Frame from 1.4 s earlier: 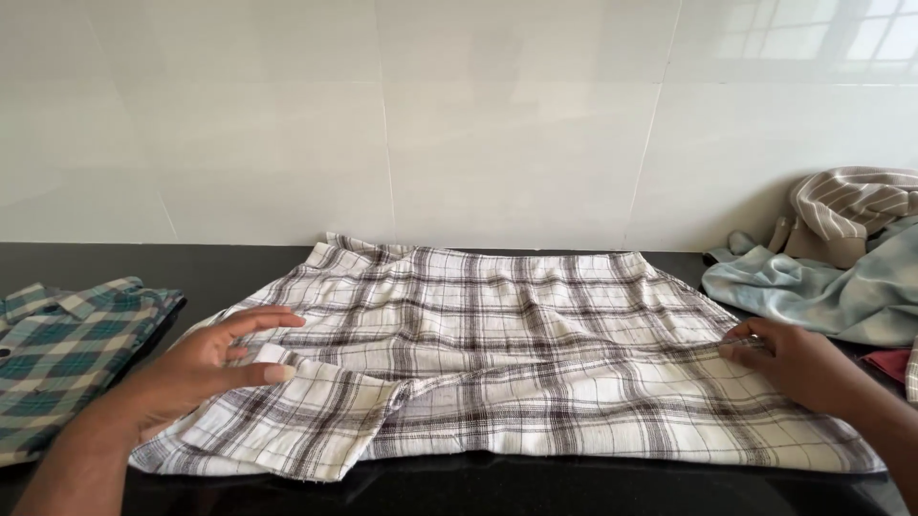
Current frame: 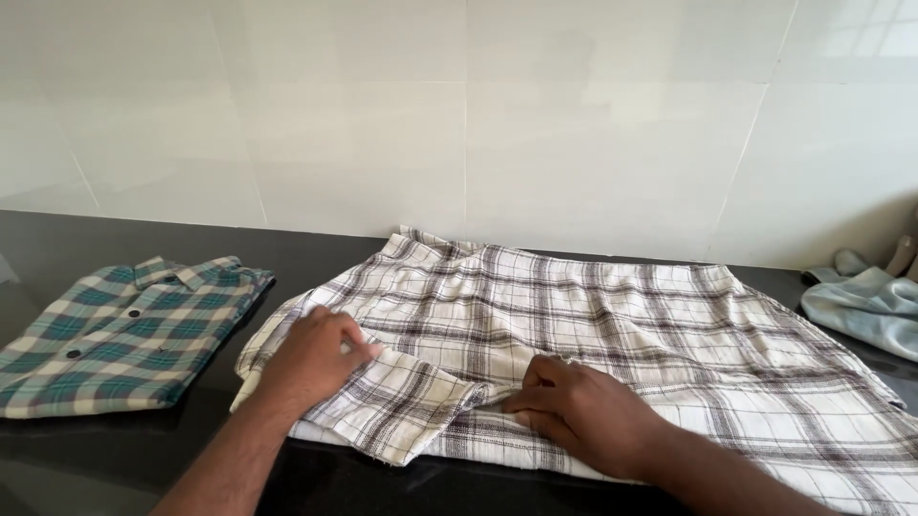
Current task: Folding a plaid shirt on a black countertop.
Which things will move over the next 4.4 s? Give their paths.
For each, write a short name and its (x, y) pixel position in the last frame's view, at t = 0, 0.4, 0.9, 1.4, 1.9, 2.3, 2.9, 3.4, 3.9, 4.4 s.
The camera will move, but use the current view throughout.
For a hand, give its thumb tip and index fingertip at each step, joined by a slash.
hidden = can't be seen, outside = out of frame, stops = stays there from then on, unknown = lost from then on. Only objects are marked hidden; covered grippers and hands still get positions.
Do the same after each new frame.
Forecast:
left hand: (383, 356)/(360, 366) (349, 348)/(342, 338) (365, 328)/(336, 319) (349, 323)/(332, 320) (331, 317)/(310, 321) (340, 329)/(327, 324) (456, 353)/(465, 349) (576, 437)/(594, 397) (555, 445)/(555, 382) (423, 398)/(417, 333)
right hand: (518, 423)/(507, 410) (504, 426)/(480, 409) (567, 367)/(567, 363) (797, 401)/(817, 409) (826, 381)/(860, 372) (846, 385)/(871, 384) (719, 373)/(727, 350) (619, 432)/(600, 370) (693, 446)/(689, 375) (827, 444)/(841, 383)

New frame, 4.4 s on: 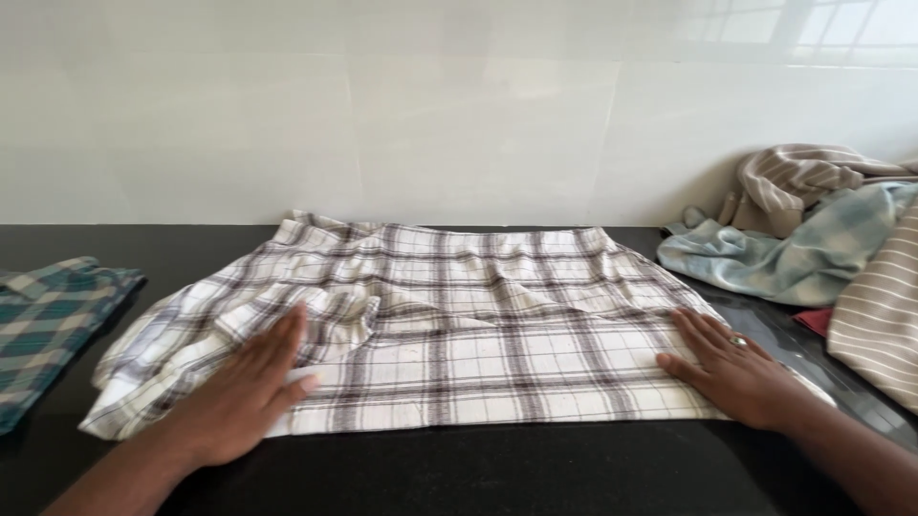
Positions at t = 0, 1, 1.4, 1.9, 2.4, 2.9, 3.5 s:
left hand: (314, 379)/(305, 315) (265, 309)/(253, 316) (166, 324)/(178, 319) (223, 304)/(184, 362) (227, 325)/(220, 320) (225, 326)/(214, 308) (222, 329)/(216, 329)
right hand: (669, 362)/(680, 311) (353, 315)/(380, 296) (363, 357)/(335, 302) (356, 332)/(365, 330) (354, 355)/(347, 343) (345, 355)/(341, 355) (364, 360)/(334, 358)

